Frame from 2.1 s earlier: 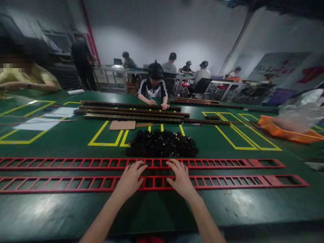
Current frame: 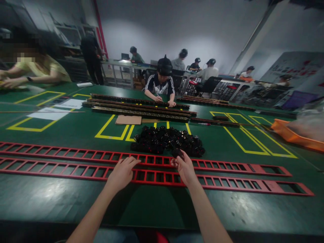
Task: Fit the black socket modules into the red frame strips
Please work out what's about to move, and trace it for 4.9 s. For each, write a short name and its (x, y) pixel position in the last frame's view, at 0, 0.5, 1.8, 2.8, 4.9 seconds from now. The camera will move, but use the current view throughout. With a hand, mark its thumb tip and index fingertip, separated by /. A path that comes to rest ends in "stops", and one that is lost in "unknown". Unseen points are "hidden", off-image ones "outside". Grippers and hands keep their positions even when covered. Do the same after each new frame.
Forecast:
black socket module: (177, 154) (167, 156) (156, 160) stops
left hand: (128, 170)/(140, 162) (128, 169)/(140, 161) (156, 163)/(157, 153) (154, 164)/(156, 157) (155, 160)/(157, 151)
right hand: (176, 156)/(177, 151) (168, 155)/(165, 154) (159, 156)/(158, 154) (162, 155)/(160, 154) unknown

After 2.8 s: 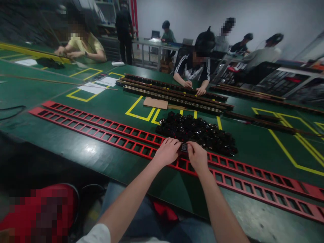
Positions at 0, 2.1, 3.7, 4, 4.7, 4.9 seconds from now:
left hand: (179, 151)/(182, 146) (181, 148)/(185, 139) unknown

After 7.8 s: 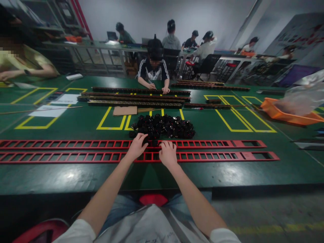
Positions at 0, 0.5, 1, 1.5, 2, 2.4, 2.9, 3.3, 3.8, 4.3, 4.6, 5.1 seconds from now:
red ladder-like frame strip: (151, 144) (149, 148) (149, 151) (149, 157) (150, 151) (150, 151) (148, 150) (148, 150) (148, 151) (143, 151) (147, 149) (149, 148)
red ladder-like frame strip: (151, 157) (148, 157) (147, 161) (147, 167) stops
black socket module: (145, 140) (143, 143) (141, 146) (141, 150) (142, 150) (143, 151) (144, 151) (144, 152) (145, 152) (143, 149) stops
left hand: (147, 143)/(149, 135) (148, 145)/(149, 138) (148, 148)/(148, 141) (148, 153)/(148, 146) (150, 152)/(152, 145) (150, 154)/(152, 146) (148, 153)/(152, 146) (148, 153)/(153, 147) (150, 150)/(152, 145) (137, 155)/(139, 147) (142, 152)/(142, 145) (144, 152)/(145, 144)
right hand: (161, 150)/(159, 146) (163, 151)/(160, 151) (164, 156)/(161, 155) (164, 162)/(161, 161) (167, 155)/(162, 155) (167, 152)/(163, 150) (156, 151)/(154, 145) (154, 153)/(153, 147) (154, 153)/(152, 147) (152, 153)/(152, 147) (158, 150)/(157, 144) (161, 149)/(159, 144)

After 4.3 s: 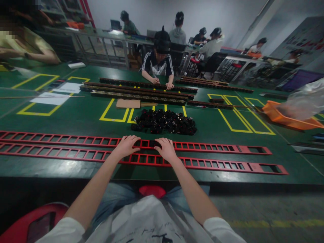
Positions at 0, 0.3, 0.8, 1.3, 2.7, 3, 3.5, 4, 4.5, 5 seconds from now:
red ladder-like frame strip: (146, 144) (150, 142) (152, 141) stops
black socket module: hidden hidden hidden (152, 131) (147, 139) (147, 140) (147, 140) (148, 141) stops
left hand: (140, 148)/(142, 140) (144, 145)/(145, 138) (147, 145)/(147, 138) (152, 134)/(155, 128) (149, 141)/(151, 135) (151, 143)/(150, 136) (151, 143)/(150, 136) (151, 145)/(151, 138) (152, 144)/(152, 137) (152, 142)/(153, 136)
right hand: (154, 147)/(154, 140) (160, 144)/(159, 138) stops

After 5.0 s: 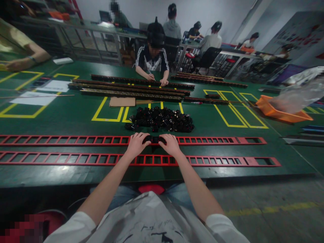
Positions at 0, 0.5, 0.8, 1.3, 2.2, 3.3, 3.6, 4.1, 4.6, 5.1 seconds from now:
left hand: (149, 142)/(149, 135) (150, 142)/(149, 136) (149, 142)/(149, 136) (149, 142)/(150, 136) (148, 141)/(149, 137) (149, 142)/(149, 136) (149, 142)/(149, 136) (142, 135)/(143, 131) (137, 130)/(137, 124) (134, 129)/(134, 121)

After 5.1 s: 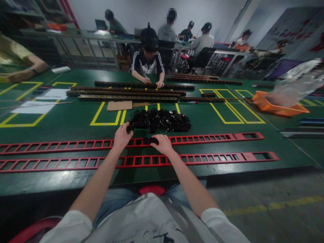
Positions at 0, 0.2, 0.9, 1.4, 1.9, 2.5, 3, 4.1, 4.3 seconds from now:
black socket module: (130, 128) (132, 133) (137, 139) (139, 140) (139, 141) (141, 141) (142, 141) (140, 140) (138, 141)
left hand: (132, 131)/(131, 123) (133, 134)/(132, 126) (138, 142)/(140, 133) (139, 144)/(142, 138) (139, 144)/(141, 139) (139, 145)/(140, 140) (138, 144)/(140, 141) (140, 144)/(141, 140) (140, 143)/(140, 137)

